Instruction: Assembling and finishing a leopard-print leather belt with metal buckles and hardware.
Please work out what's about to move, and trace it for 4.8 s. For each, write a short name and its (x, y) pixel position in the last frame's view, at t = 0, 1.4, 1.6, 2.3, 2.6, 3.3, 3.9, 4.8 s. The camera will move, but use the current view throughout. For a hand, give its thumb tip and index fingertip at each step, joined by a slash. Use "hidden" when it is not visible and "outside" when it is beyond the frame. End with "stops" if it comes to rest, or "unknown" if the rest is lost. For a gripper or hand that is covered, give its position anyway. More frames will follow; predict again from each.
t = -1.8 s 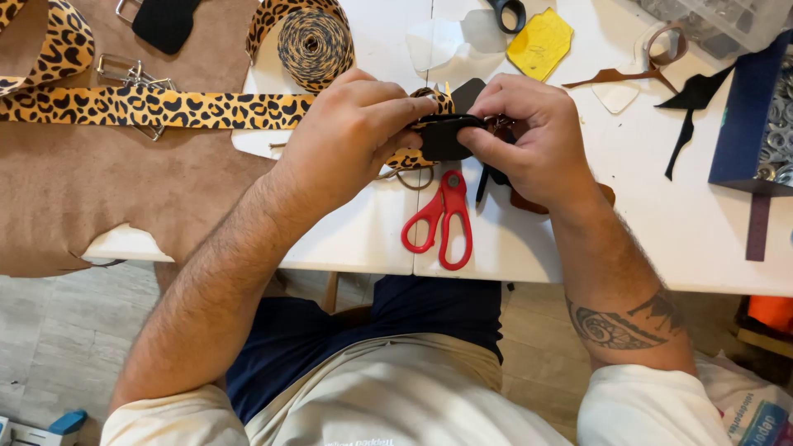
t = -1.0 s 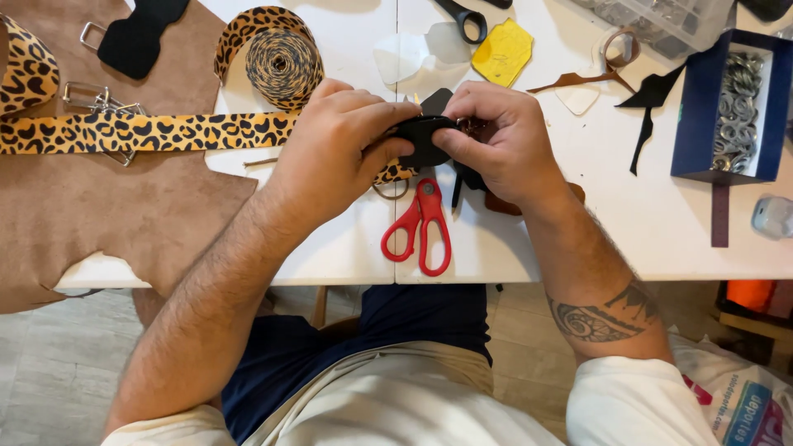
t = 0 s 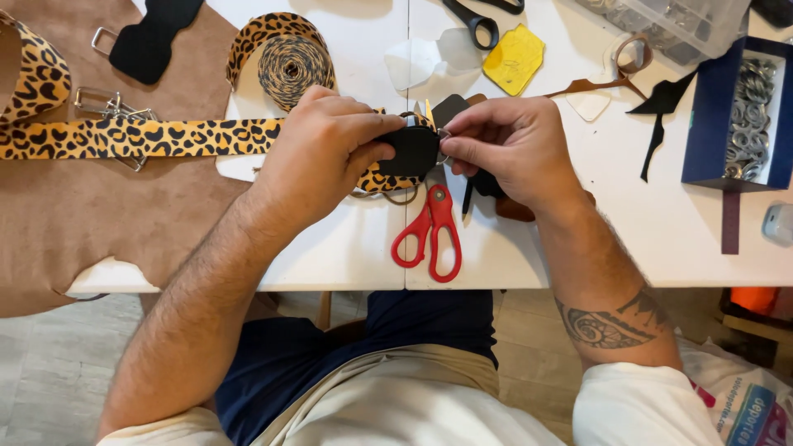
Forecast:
leopard-print strap with metal slider: (139, 139) (152, 141) (152, 142) (150, 139) (140, 116) (41, 85) (171, 142) (167, 142)
black leather end tab with metal ring: (410, 150) (424, 160) (429, 157) (442, 154) (490, 133) (386, 91) (414, 158) (412, 174)
left hand: (388, 152)/(397, 122) (408, 168)/(414, 127) (403, 172)/(410, 122) (419, 195)/(421, 108) (402, 163)/(430, 56) (199, 82)/(191, 23) (165, 150)/(181, 112) (389, 172)/(382, 162)
right hand: (447, 147)/(449, 132) (437, 162)/(435, 155) (440, 159)/(438, 152) (453, 155)/(452, 149) (503, 113)/(491, 110) (401, 84)/(389, 82) (426, 153)/(420, 149) (428, 170)/(423, 164)

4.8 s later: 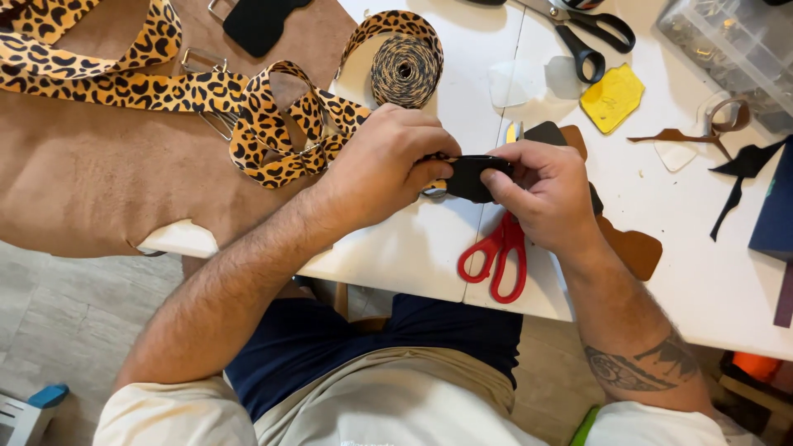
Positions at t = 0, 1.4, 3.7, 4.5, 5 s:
leopard-print strap with metal slider: (248, 105) outside outside (248, 69) (257, 91)
black leather end tab with metal ring: (477, 177) outside (538, 106) (531, 118) (518, 127)
left hand: (457, 172)/(452, 161) (211, 12)/outside outside unknown
right hand: (492, 176)/(487, 169) outside (546, 94)/(546, 83) (533, 109)/(531, 98) (521, 118)/(520, 109)

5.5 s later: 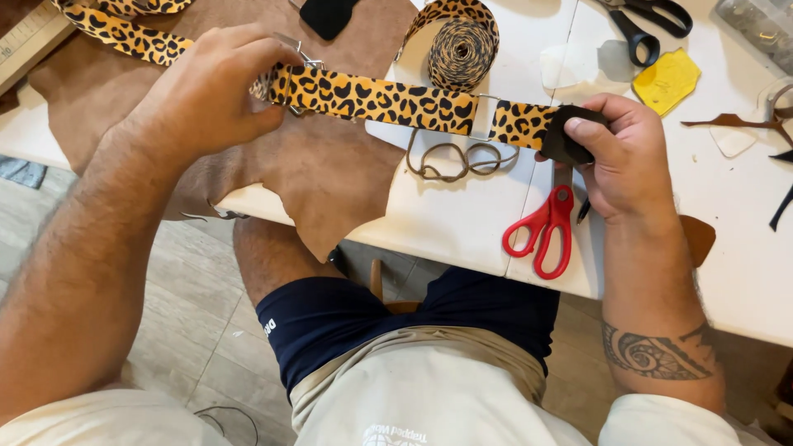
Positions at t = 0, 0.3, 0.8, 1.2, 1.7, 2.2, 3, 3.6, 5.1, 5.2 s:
leopard-print strap with metal slider: (287, 87) (273, 100) (257, 82) (256, 108) (259, 124) (263, 128) (260, 127) (261, 121) (258, 110) (262, 111)
black leather end tab with metal ring: (572, 134) (558, 140) (530, 154) (493, 173) (495, 183) (493, 190) (491, 186) (467, 167) (510, 155) (512, 154)
left hand: (272, 108)/(292, 60) (269, 89)/(268, 54) (246, 51)/(231, 59) (367, 165)/(393, 97) (472, 172)/(465, 166) (469, 177)/(455, 173) (462, 179)/(465, 162) (444, 158)/(437, 151) (420, 125)/(452, 80) (408, 115)/(434, 71)
right hand: (574, 128)/(577, 116) (561, 133)/(561, 116) (532, 148)/(523, 139) (492, 171)/(493, 154) (491, 177)/(495, 173) (485, 187)/(492, 175) (486, 190)/(490, 173) (496, 186)/(496, 156) (516, 154)/(512, 133) (521, 153)/(516, 132)

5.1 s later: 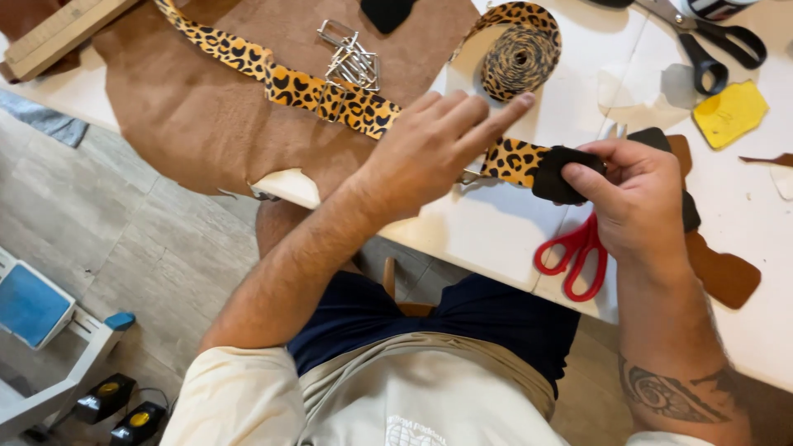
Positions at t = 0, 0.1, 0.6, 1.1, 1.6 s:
leopard-print strap with metal slider: (328, 100) (332, 101) (393, 106) (388, 120) (361, 115)
black leather end tab with metal ring: (566, 175) (569, 174) (580, 173) (591, 170) (595, 171)
left hand: (481, 133)/(525, 93) (471, 123)/(508, 82) (403, 99)/(427, 74) (384, 119)/(418, 88) (342, 137)/(353, 87)
right hand: (573, 174)/(572, 153) (578, 173)/(576, 152) (586, 171)/(586, 151) (597, 167)/(599, 146) (602, 168)/(603, 148)

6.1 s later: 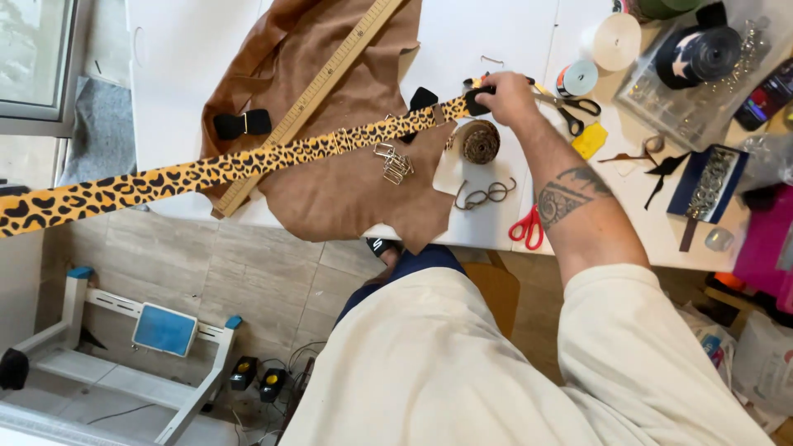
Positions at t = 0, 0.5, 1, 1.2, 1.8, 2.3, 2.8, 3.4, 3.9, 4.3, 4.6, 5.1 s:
leopard-print strap with metal slider: (254, 162) (285, 196) (246, 180) (211, 165) (218, 204) (264, 164) (263, 154) (286, 166) (291, 166) (288, 169) (284, 169) (261, 167)
black leather end tab with metal ring: (478, 100) (482, 55) (507, 36) (507, 36) (507, 36) (507, 36) (507, 36) hidden hidden hidden hidden hidden
black leather end tab with metal ring: (243, 124) (243, 124) (243, 124) (243, 124) (243, 124) (243, 124) (243, 124) (253, 148) (248, 148) (257, 151) (254, 159) (225, 187)
right hand: (480, 102)/(480, 91) (485, 53)/(490, 38) (321, 187)/(318, 157) (224, 304)/(218, 248) (317, 199)/(341, 194) (238, 241)/(252, 207) (278, 238)/(286, 217) (285, 224)/(291, 223) (286, 229)/(290, 230) (288, 230)/(291, 229) (291, 227)/(295, 226) (258, 205)/(266, 201)

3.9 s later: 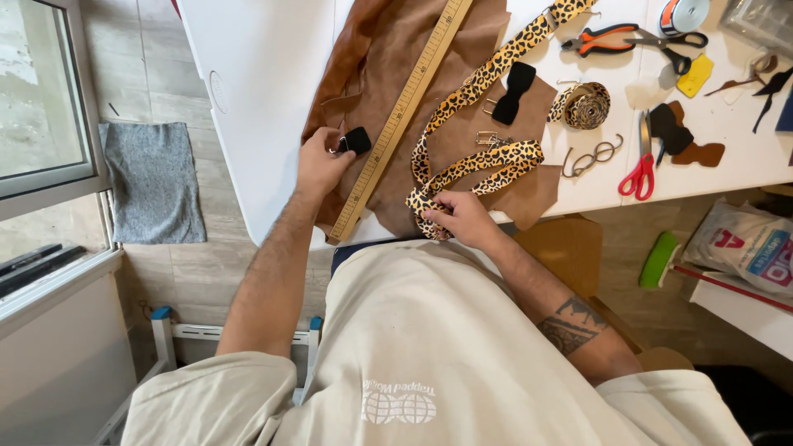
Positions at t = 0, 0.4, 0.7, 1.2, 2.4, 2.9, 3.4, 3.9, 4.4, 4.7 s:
leopard-print strap with metal slider: (420, 151) (417, 155) (414, 156) (415, 160) (414, 160) (412, 161) (411, 160) stops
black leather end tab with metal ring: (353, 141) (355, 142) (353, 151) (372, 187) (390, 205) (388, 204) (390, 199) (387, 197) (387, 198) (379, 196)
left hand: (349, 160)/(338, 137) (353, 147)/(343, 130) (351, 150)/(343, 139) (365, 189)/(364, 169) (389, 207)/(392, 179) (388, 204)/(392, 177) (388, 201)/(393, 174) (394, 205)/(392, 186) (387, 202)/(388, 191) (380, 202)/(380, 190)
right hand: (429, 217)/(431, 216) (432, 217)/(433, 215) (436, 214)/(436, 212) (421, 199)/(424, 194) (420, 209)/(421, 199) (416, 210)/(416, 196) (409, 203)/(410, 197) (409, 201)/(411, 193) (410, 201)/(409, 191) (415, 196)/(413, 188)

